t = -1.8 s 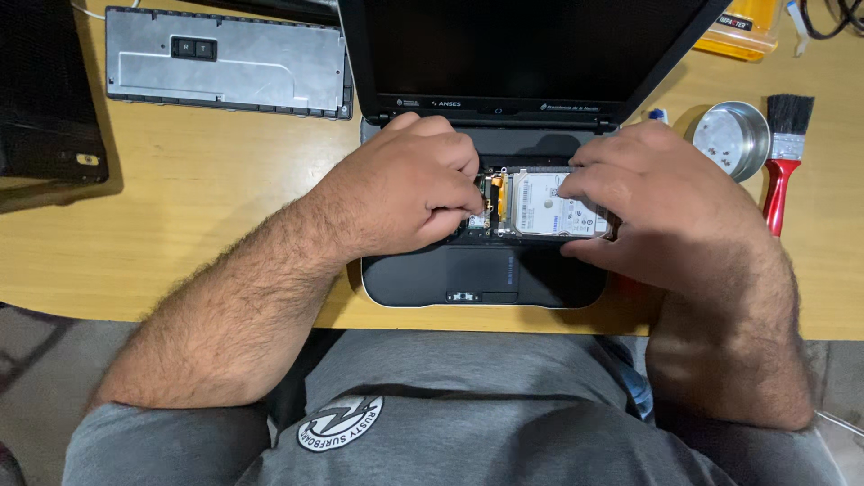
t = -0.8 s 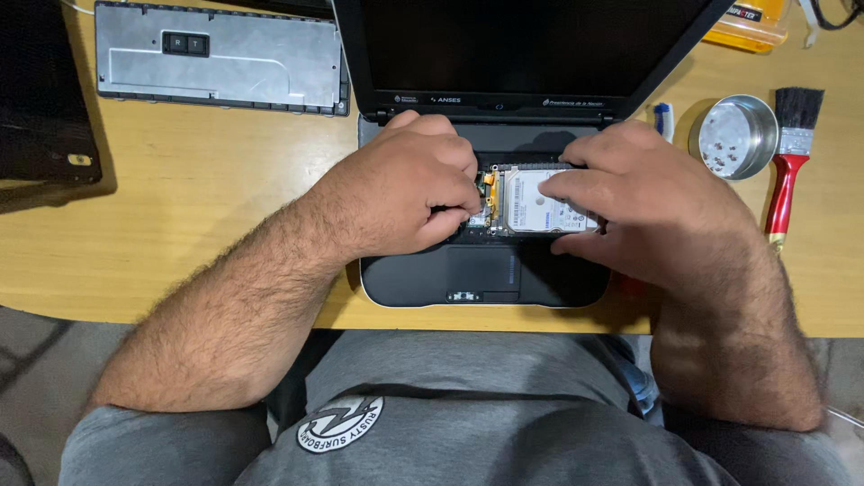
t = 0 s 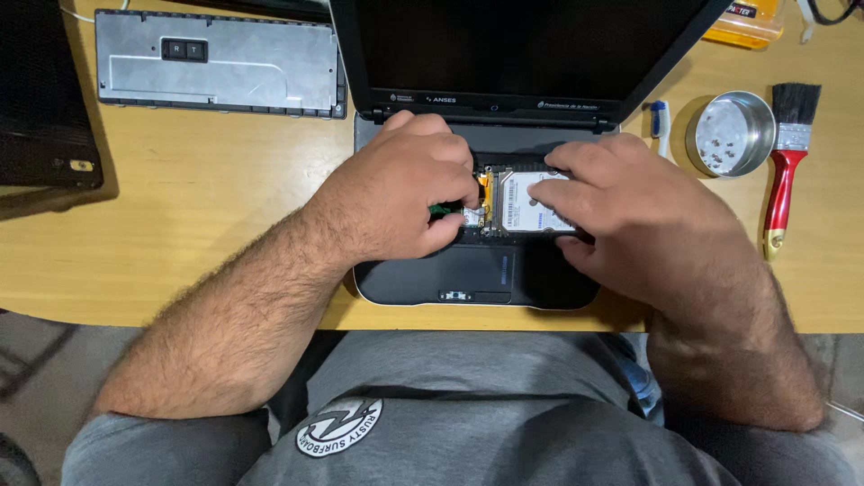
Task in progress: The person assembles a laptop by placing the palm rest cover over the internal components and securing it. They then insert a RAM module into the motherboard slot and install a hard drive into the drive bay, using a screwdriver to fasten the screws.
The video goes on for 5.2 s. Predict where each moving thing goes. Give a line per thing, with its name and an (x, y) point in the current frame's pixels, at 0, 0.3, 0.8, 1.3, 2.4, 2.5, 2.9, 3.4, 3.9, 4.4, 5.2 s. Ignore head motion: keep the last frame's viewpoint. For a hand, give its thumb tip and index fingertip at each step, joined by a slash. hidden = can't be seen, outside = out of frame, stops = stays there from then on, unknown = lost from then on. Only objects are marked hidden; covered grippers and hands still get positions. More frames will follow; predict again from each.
left hand: (462, 218)/(469, 208) (465, 229)/(474, 202) (459, 235)/(472, 206) (458, 236)/(470, 207) (464, 235)/(473, 204) (466, 234)/(472, 203) (462, 234)/(472, 207) (466, 231)/(476, 207) stops
right hand: (570, 235)/(541, 192) (570, 236)/(548, 191) (576, 237)/(552, 194) (570, 238)/(551, 192) (593, 245)/(570, 185) (592, 244)/(577, 186) (600, 244)/(577, 176) (599, 215)/(584, 172) (601, 220)/(591, 162) (588, 228)/(584, 168) (574, 233)/(569, 181)

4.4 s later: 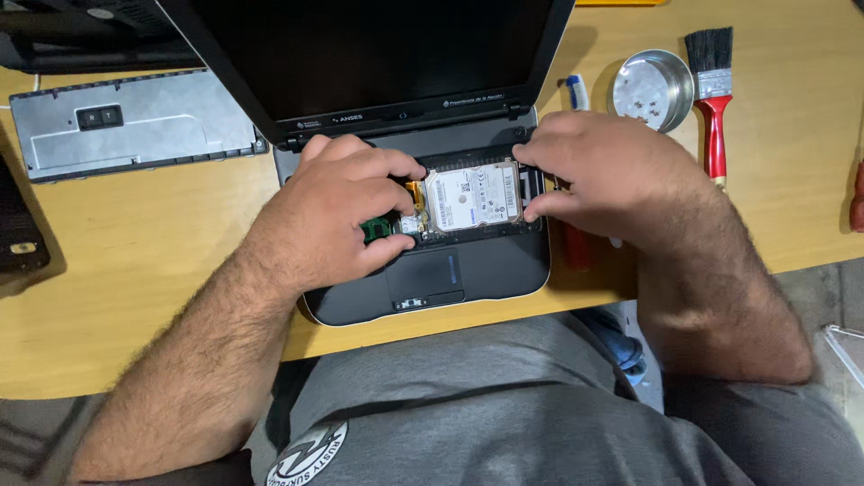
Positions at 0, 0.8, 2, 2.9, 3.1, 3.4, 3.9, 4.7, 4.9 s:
silver laptop hard drive with orange ribbon cable: (471, 197) (453, 202) (434, 202) (352, 222) (341, 221) (373, 222) (348, 238) stops
left hand: (411, 242)/(409, 217) (412, 242)/(414, 215) (411, 248)/(430, 201) (377, 214)/(406, 191) (380, 213)/(382, 221) (385, 223)/(391, 233) (379, 229)/(388, 234) (383, 231)/(391, 235) (383, 234)/(389, 234)
right hand: (530, 214)/(518, 156) (514, 222)/(502, 172) (497, 220)/(468, 182) (436, 222)/(444, 225) (426, 233)/(427, 232) (435, 198)/(419, 175) (423, 197)/(421, 183) (424, 194)/(421, 187) (423, 201)/(425, 188)

